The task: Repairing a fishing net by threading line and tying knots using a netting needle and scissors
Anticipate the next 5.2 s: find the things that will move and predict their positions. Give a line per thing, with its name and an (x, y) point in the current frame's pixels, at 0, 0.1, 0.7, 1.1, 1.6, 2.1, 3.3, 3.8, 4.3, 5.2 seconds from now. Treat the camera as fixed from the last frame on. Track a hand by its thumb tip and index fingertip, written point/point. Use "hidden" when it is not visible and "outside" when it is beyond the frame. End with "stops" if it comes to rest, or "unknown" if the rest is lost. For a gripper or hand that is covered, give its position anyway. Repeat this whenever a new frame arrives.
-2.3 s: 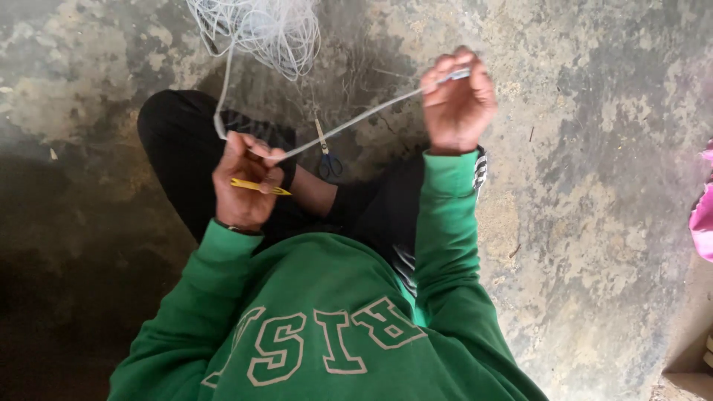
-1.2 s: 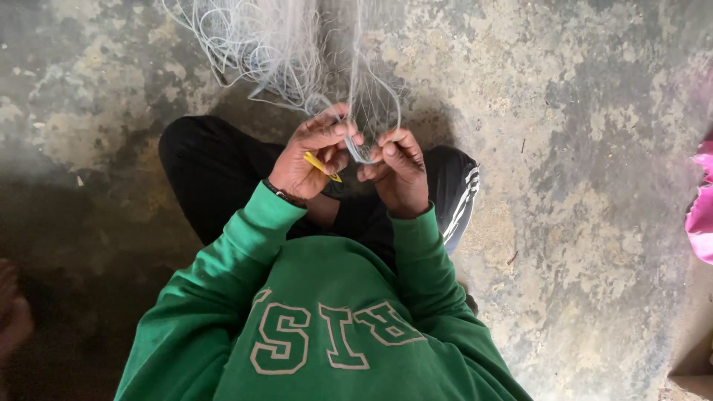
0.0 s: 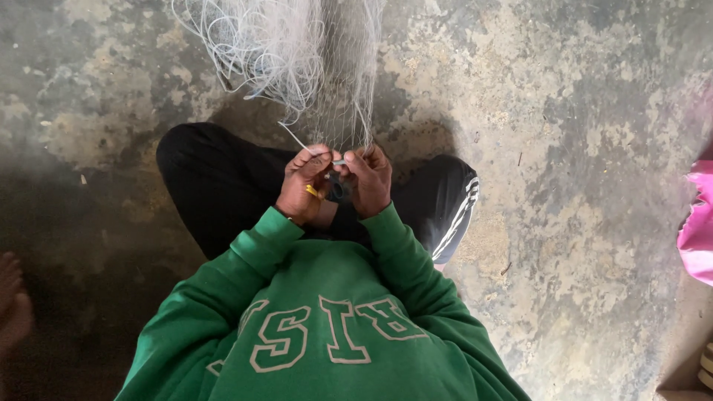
white fishing net with edge rope: (334, 106) (336, 109) (337, 114) (349, 117) (345, 117) (345, 90) (343, 109) (342, 103) (348, 86) (363, 115)
yellow netting needle: (313, 192) (315, 190) (315, 192) (315, 189) (307, 185) (326, 181) (256, 148) (250, 143) (295, 171) (258, 176)
left hand: (327, 154)/(327, 152) (325, 154)/(325, 153) (327, 156)/(318, 157) (307, 143)/(315, 152) (295, 140)/(311, 147) (337, 137)/(344, 133) (228, 103)/(241, 119) (213, 96)/(233, 118) (280, 124)/(306, 144) (232, 126)/(252, 146)
right hand: (346, 153)/(354, 160) (349, 151)/(356, 160) (381, 147)/(380, 154) (408, 144)/(405, 147) (383, 152)/(385, 150) (345, 139)/(358, 141) (450, 127)/(443, 128) (437, 138)/(440, 131) (363, 147)/(372, 140) (496, 85)/(494, 79)

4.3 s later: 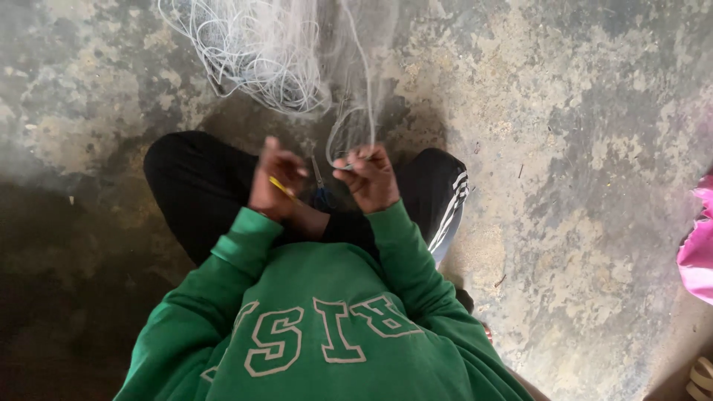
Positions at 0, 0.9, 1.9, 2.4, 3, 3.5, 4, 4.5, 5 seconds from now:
white fishing net with edge rope: (340, 100) (351, 137) (336, 127) (349, 121) (325, 130) (322, 128) (330, 134) (338, 131) (334, 135)
yellow netting needle: (282, 187) (240, 198) (226, 177) (347, 212) hidden hidden (345, 185) stops
left hand: (267, 138)/(294, 159) (212, 147)/(234, 167) (191, 130)/(219, 138) (346, 202)/(352, 188) (293, 157)/(307, 149) (309, 172)/(305, 173) (262, 182)/(259, 184) (301, 205)/(291, 202) (257, 187)/(251, 184)
right hand: (354, 164)/(363, 157) (495, 108)/(493, 102) (459, 176)/(462, 168) (359, 164)/(370, 163) (341, 172)/(340, 173) (357, 158)/(361, 166) (477, 134)/(471, 121) (492, 151)/(487, 146) (476, 146)/(461, 137)

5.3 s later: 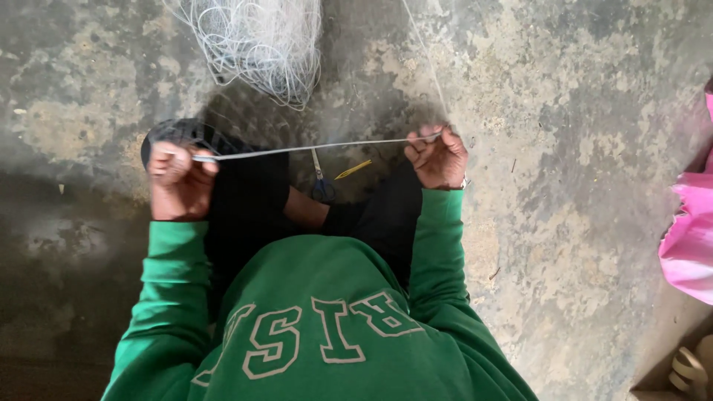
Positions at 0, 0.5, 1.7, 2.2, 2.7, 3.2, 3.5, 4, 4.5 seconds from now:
white fishing net with edge rope: (323, 128) (321, 108) (303, 118) (320, 124) (329, 124) (322, 126) (337, 122) (328, 126) (319, 128)
left hand: (189, 154)/(182, 157) (309, 181)/(317, 166) (187, 150)/(200, 154) (208, 146)/(218, 154) (254, 170)/(250, 162) (209, 141)/(203, 147) (267, 144)/(295, 149) (288, 170)/(296, 179) (157, 138)/(174, 143)
right hand: (446, 132)/(438, 129) (332, 166)/(335, 154) (419, 113)/(393, 101) (460, 150)/(455, 142) (466, 158)/(457, 160) (443, 164)/(442, 162) (374, 177)/(376, 170) (401, 156)/(385, 140) (464, 109)/(451, 111)

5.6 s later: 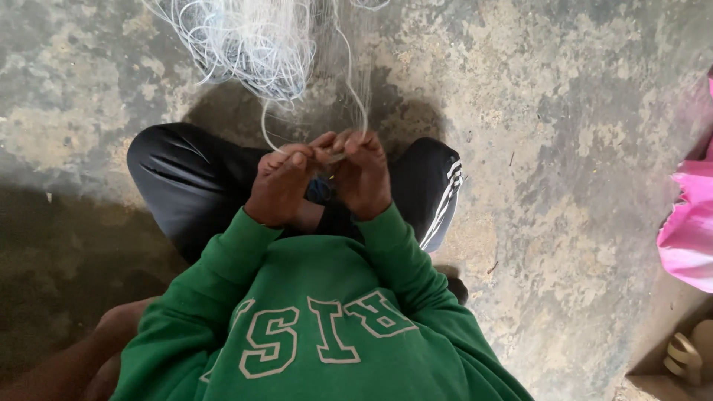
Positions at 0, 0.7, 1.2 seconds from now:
white fishing net with edge rope: (317, 106) (298, 109) (293, 110)
left hand: (300, 155)/(312, 151) (152, 125)/(160, 120) (153, 113)/(158, 119)
right hand: (348, 145)/(352, 149) (434, 102)/(425, 106) (428, 114)/(424, 112)

